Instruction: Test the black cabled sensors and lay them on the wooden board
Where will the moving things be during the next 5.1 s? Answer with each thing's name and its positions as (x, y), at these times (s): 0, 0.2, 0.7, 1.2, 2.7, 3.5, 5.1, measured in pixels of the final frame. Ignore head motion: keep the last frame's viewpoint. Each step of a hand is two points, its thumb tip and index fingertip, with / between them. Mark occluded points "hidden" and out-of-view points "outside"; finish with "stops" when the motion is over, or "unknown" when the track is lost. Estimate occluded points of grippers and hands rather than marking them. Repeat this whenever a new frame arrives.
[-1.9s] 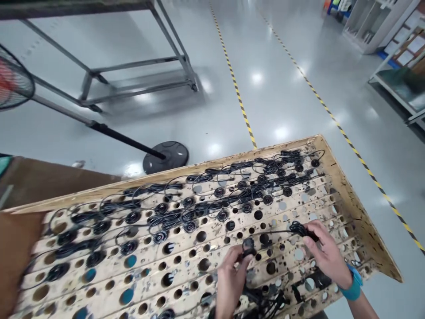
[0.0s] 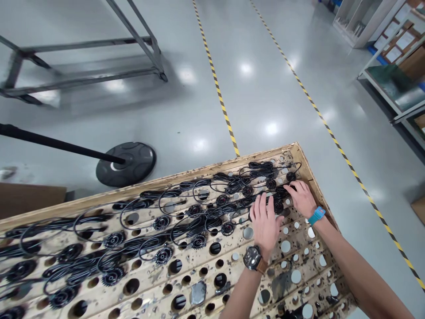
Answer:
black cabled sensor: (282, 192) (281, 192) (289, 188) (292, 189) (294, 189) (293, 191) (287, 191)
left hand: (279, 213)/(273, 199) (276, 212)/(275, 194) (286, 213)/(285, 189) (286, 211)/(287, 189) (286, 210)/(286, 191) (290, 209)/(289, 191) unknown
right hand: (294, 195)/(283, 187) (295, 195)/(285, 185) (305, 196)/(302, 180) (304, 200)/(304, 192) (305, 201)/(309, 195) (295, 230)/(295, 223) outside

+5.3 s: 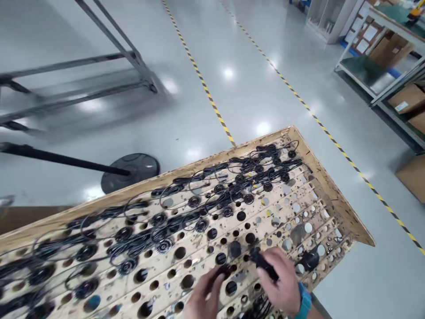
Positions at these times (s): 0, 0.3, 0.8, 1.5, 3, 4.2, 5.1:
black cabled sensor: (260, 260) (314, 179) (326, 159) (316, 157) (287, 159) (282, 162) (283, 162)
left hand: (221, 277)/(220, 271) (300, 187)/(296, 190) (298, 168)/(296, 167) (297, 164)/(299, 170) (266, 168)/(266, 169) (257, 181)/(261, 173) (272, 173)/(273, 167)
right hand: (260, 271)/(255, 262) (312, 190)/(310, 184) (325, 164)/(323, 164) (318, 162)/(313, 164) (295, 160)/(287, 159) (290, 168)/(287, 160) (291, 167)/(286, 157)

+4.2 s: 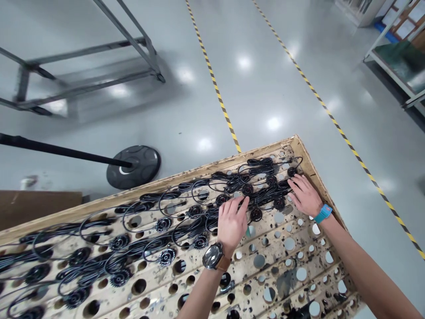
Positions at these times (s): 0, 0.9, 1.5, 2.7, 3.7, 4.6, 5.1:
black cabled sensor: (278, 190) (278, 191) (291, 186) (302, 190) (299, 191) (268, 212) (268, 212)
left hand: (243, 210)/(250, 198) (264, 199)/(267, 191) (278, 195)/(284, 189) (295, 187)/(299, 177) (298, 186)/(294, 178) outside outside
right hand: (290, 193)/(287, 181) (291, 193)/(285, 179) (304, 183)/(296, 173) (299, 196)/(302, 183) (298, 198)/(303, 182) outside outside

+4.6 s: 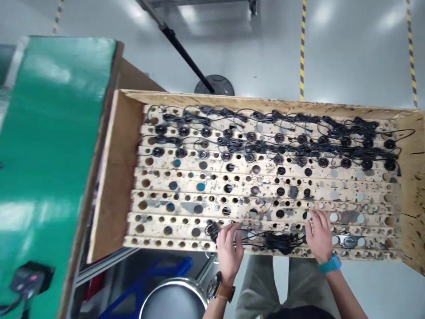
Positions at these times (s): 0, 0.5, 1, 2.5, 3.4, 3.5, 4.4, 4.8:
black cabled sensor: (282, 240) (268, 242) (252, 226) (160, 167) (167, 165) stops
black cabled sensor: hidden hidden (288, 242) (288, 242) (288, 242) (288, 242) (270, 261) (312, 247)
left hand: (238, 233)/(240, 225) (212, 235)/(216, 224) (193, 234)/(184, 220) (142, 179)/(144, 184) (139, 184)/(143, 188) (146, 198)/(151, 200) (198, 281)/(204, 261) (190, 276)/(193, 254)
right hand: (307, 221)/(307, 210) (267, 244)/(267, 237) (240, 236)/(234, 221) (146, 172)/(140, 160) (148, 175)/(146, 166) (165, 185)/(164, 179) (225, 272)/(222, 266) (256, 256)/(259, 258)

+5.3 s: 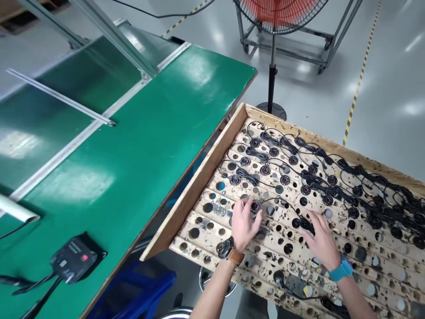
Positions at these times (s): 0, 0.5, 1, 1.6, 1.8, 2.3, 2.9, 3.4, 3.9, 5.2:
black cabled sensor: (305, 224) (299, 218) (291, 206) (261, 192) (261, 189) (255, 191) (266, 184) (267, 184) (264, 183) (273, 189)
left hand: (260, 210)/(256, 197) (259, 199)/(256, 189) (259, 195)/(251, 189) (257, 193)/(249, 188) (257, 192)/(251, 192) (253, 196)/(252, 197) (257, 193)/(251, 197) stops
right hand: (301, 228)/(305, 211) (305, 229)/(307, 219) (293, 216)/(296, 204) (263, 198)/(259, 183) (265, 195)/(260, 181) (264, 195)/(246, 182) (272, 191)/(264, 179) (274, 194)/(270, 183) (263, 187)/(259, 174) (283, 195)/(280, 189)

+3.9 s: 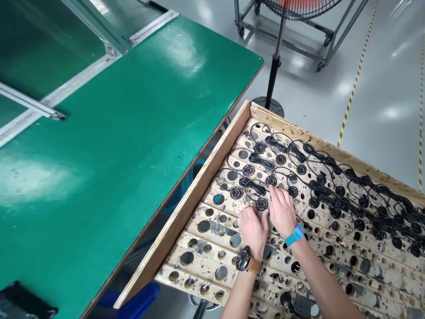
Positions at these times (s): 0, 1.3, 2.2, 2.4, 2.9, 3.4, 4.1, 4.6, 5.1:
black cabled sensor: (272, 197) (280, 201) stops
black cabled sensor: outside outside outside outside outside (339, 317) (307, 218) (303, 210) (296, 214)
left hand: (264, 210)/(259, 214) (266, 211)/(260, 214) (278, 280)/(282, 269) (293, 318)/(303, 304) outside outside/(310, 310) (297, 220)/(288, 220) (290, 216)/(285, 214) (283, 216)/(282, 224)
right hand: (272, 202)/(268, 186) (294, 210)/(289, 202) (315, 285)/(307, 273) outside/(336, 305) outside/(337, 316) outside (318, 233)/(314, 219) (309, 223)/(307, 207) (302, 224)/(294, 211)

